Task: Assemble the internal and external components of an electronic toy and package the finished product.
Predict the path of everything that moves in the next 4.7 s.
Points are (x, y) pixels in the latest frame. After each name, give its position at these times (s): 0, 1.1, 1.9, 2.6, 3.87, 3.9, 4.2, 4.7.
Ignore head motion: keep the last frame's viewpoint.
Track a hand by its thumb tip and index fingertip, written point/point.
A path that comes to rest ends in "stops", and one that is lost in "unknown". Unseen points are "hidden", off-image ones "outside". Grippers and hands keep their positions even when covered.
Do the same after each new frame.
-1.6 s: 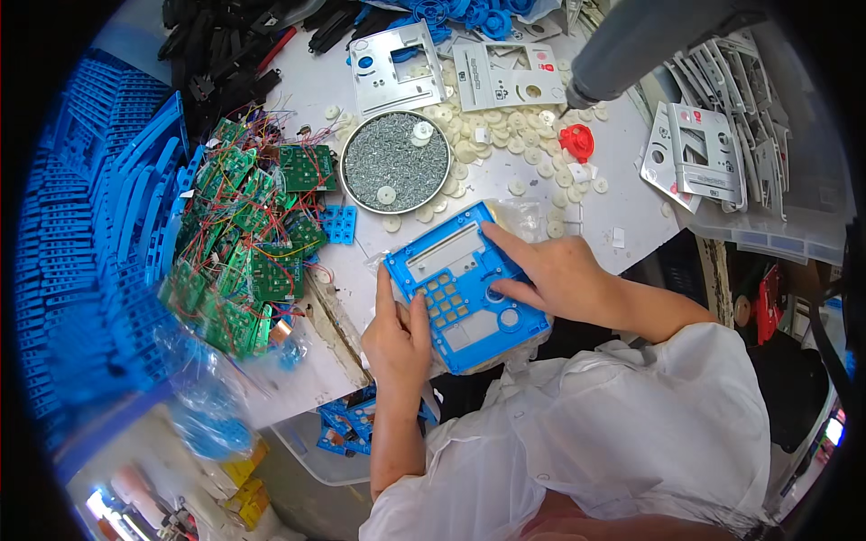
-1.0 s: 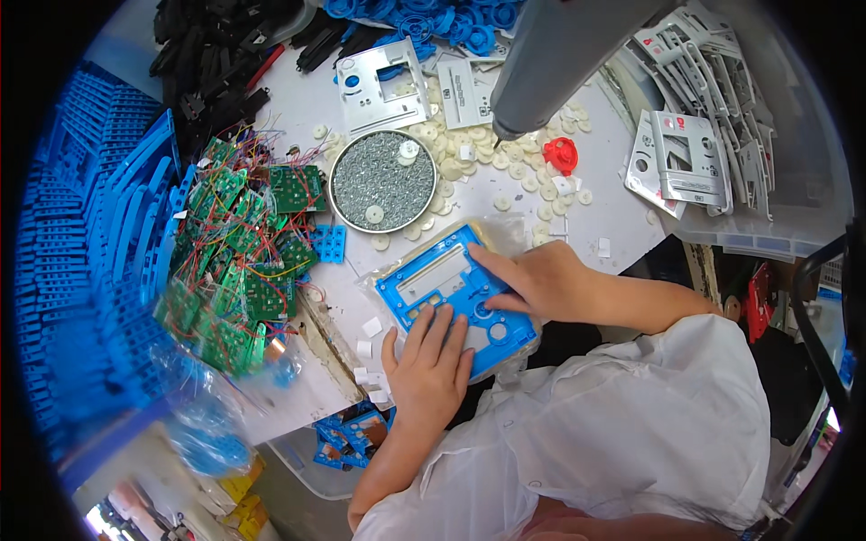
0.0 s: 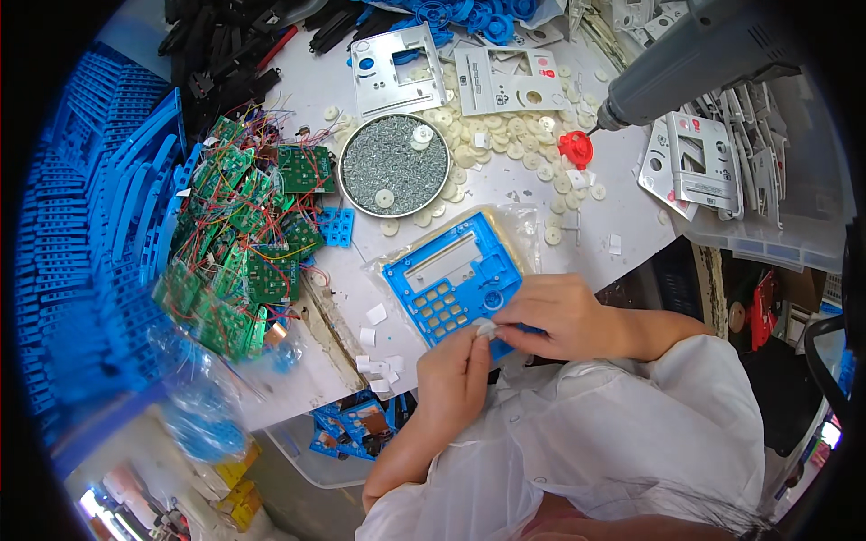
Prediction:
gray electric screwdriver: (683, 65) (683, 65) (683, 65) (683, 65) (704, 288) (705, 298) (703, 312) (686, 291)
small white plastic disc: (484, 327) (492, 298) stops
left hand: (482, 337)/(485, 340) (474, 336)/(490, 305) (476, 345)/(491, 312) (477, 338)/(494, 308) (492, 319)/(489, 312) (496, 330)/(496, 321) (497, 333)/(500, 320) (509, 357)/(489, 319)
right hand: (503, 336)/(500, 321) (499, 300)/(515, 294) (524, 326)/(507, 309) (543, 291)/(525, 278) (592, 339)/(572, 266) (591, 367)/(574, 305) (577, 391)/(570, 344) (557, 348)/(553, 308)

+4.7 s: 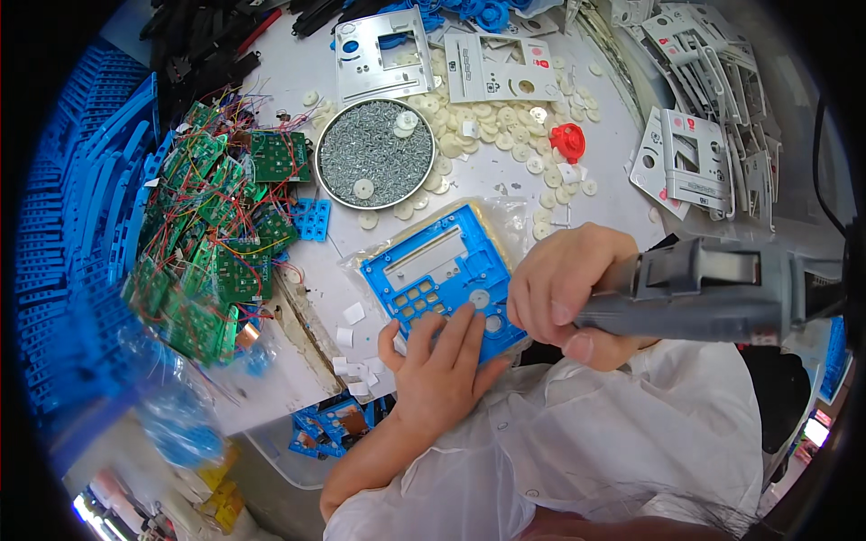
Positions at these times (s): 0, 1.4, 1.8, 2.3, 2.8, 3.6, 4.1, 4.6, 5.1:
blue plastic toy housing: (444, 285) (439, 285) (442, 291) (441, 296) (441, 303) stops
gray electric screwdriver: (690, 295) (606, 325) (613, 328) (596, 373) (685, 268) (699, 89) stops
blue rubber keypad: (310, 219) (310, 219) (310, 219) (310, 219) (310, 219) (310, 219) (311, 212) (321, 276) (395, 304)
left hand: (496, 359)/(474, 319) (486, 354)/(481, 319) (475, 356)/(479, 313) (471, 352)/(479, 316) (388, 347)/(375, 319) (243, 352)/(236, 348) (325, 235)/(321, 228) (287, 294)/(294, 280) (371, 360)/(355, 344)
right hand: (557, 356)/(555, 313) (497, 348)/(494, 327) (502, 346)/(502, 325) (489, 360)/(505, 350) (563, 295)/(549, 226) (568, 214)/(565, 171) (424, 208)/(395, 207) (383, 249)/(371, 248) (410, 303)/(378, 280)

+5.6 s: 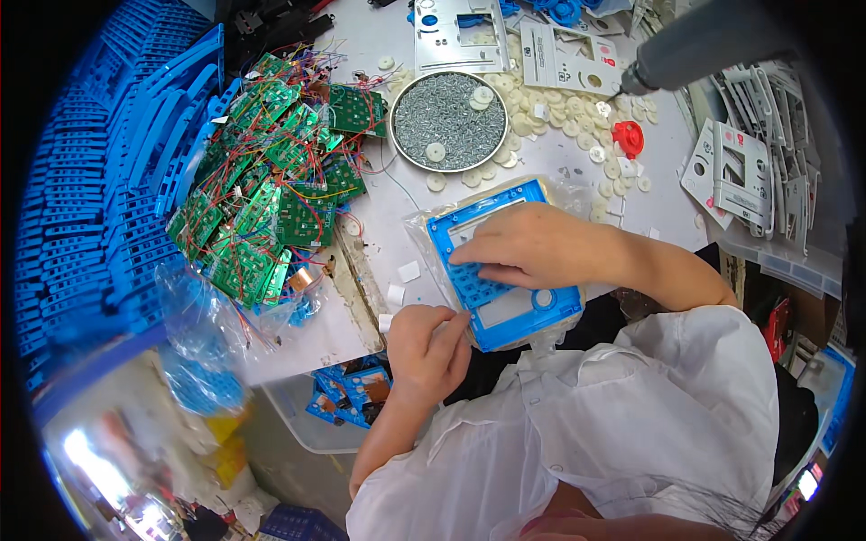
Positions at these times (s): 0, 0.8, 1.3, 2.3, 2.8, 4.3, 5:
green and brown wired circuit board: (306, 218) (306, 218) (306, 218) (201, 267) (168, 207) (399, 316) (357, 242)
left hand: (455, 331)/(466, 313) (464, 328)/(476, 309) (461, 329)/(474, 312) (177, 259)/(170, 264) (155, 213)/(147, 226) (278, 322)/(302, 277) (343, 273)/(351, 235)
right hand: (487, 281)/(457, 262) (542, 318)/(517, 296) (544, 324)/(516, 299) (482, 296)/(462, 283) (476, 287)/(459, 276) (423, 282)/(394, 270) (429, 225)/(392, 234)

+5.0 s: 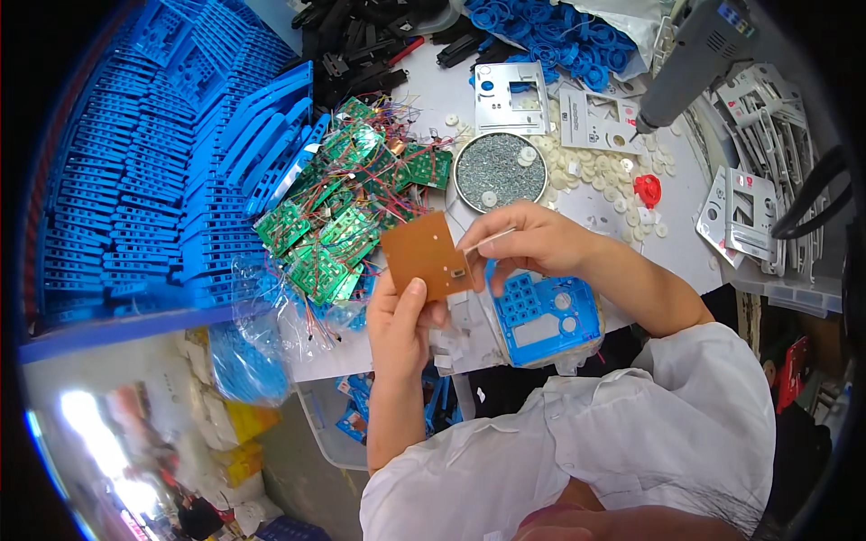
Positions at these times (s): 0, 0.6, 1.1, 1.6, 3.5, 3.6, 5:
green and brown wired circuit board: (425, 257) (434, 269) (454, 311) (519, 344) (524, 300) stops
left hand: (411, 279)/(419, 253) (413, 290)/(427, 253) (448, 340)/(445, 291) (505, 360)/(508, 327) (505, 382)/(505, 347) (502, 375)/(502, 341) (513, 354)/(520, 325)
right hand: (480, 249)/(451, 254) (492, 278)/(484, 275) (542, 370)/(495, 328) (536, 345)/(485, 328) (531, 295)/(520, 267) (531, 295)/(519, 267) (582, 351)/(575, 320)

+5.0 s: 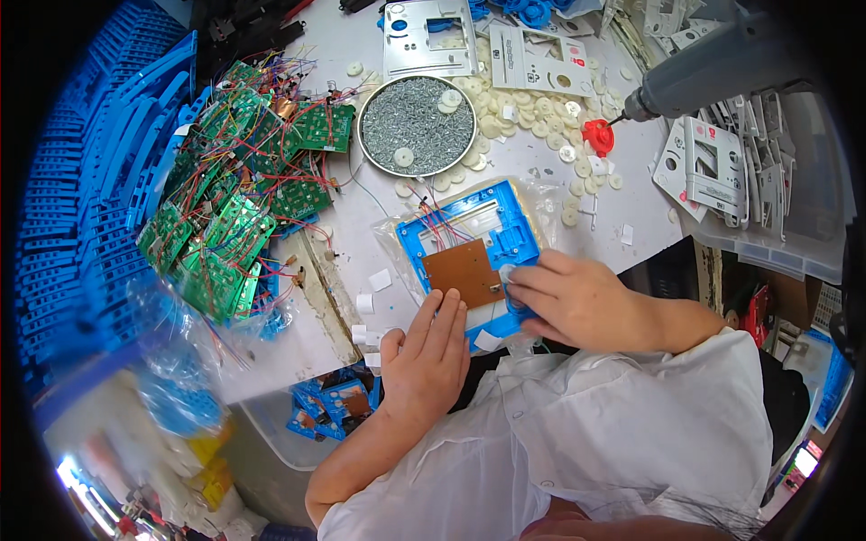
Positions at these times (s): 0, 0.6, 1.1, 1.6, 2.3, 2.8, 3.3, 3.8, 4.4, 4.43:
gray electric screwdriver: (710, 68) (710, 68) (640, 16) (639, 27) (719, 299) (709, 304) (692, 278) (623, 309) (596, 361) (596, 355)
left hand: (455, 341)/(460, 307) (462, 335)/(463, 302) (432, 155)/(426, 147) (423, 105)/(410, 108) (484, 330)/(484, 318) (475, 326)/(464, 327) (454, 306)/(446, 308) (453, 303)/(448, 304) (460, 308)/(452, 300) (462, 309)/(453, 300)
right hand: (538, 328)/(526, 295) (518, 329)/(490, 276) (584, 31)/outside (564, 63)/(554, 31) (601, 408)/(583, 350) (583, 388)/(568, 335) (571, 359)/(553, 298) (498, 363)/(491, 332) (470, 372)/(479, 351) (469, 373)/(476, 351)

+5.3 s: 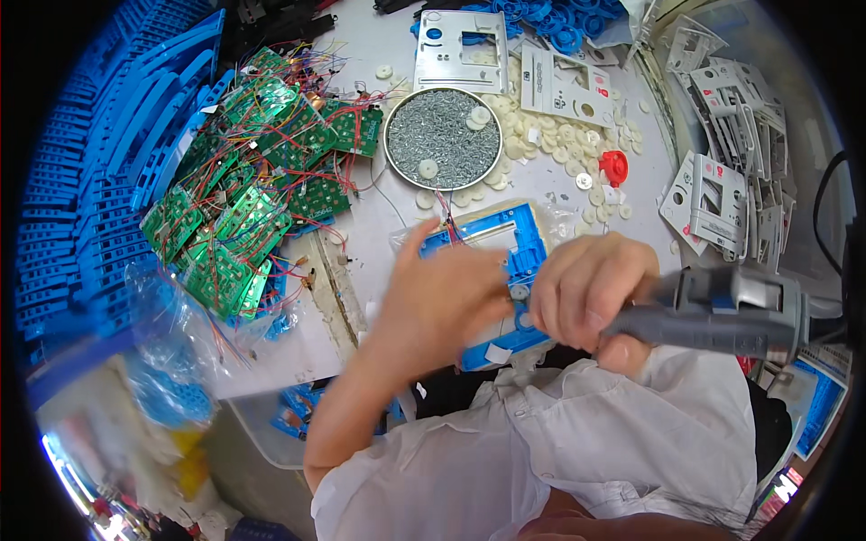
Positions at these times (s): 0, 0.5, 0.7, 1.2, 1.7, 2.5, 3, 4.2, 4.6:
gray electric screwdriver: (706, 311) (638, 277) (627, 297) (681, 305) (610, 316) (566, 260) (696, 98) stops
left hand: (495, 289)/(486, 277) (439, 128)/(426, 137) (456, 152)/(440, 166) (472, 313)/(471, 303) (468, 327)/(454, 311) (474, 340)/(461, 321) (502, 369)/(505, 353) (445, 255)/(436, 246) (429, 240)/(428, 221)
right hand: (601, 375)/(600, 327) (514, 313)/(521, 278) (499, 319)/(519, 293) (557, 381)/(544, 326) (486, 372)/(484, 330) (452, 330)/(455, 281) (637, 231)/(700, 166) (565, 251)/(550, 175) (471, 250)/(481, 235)

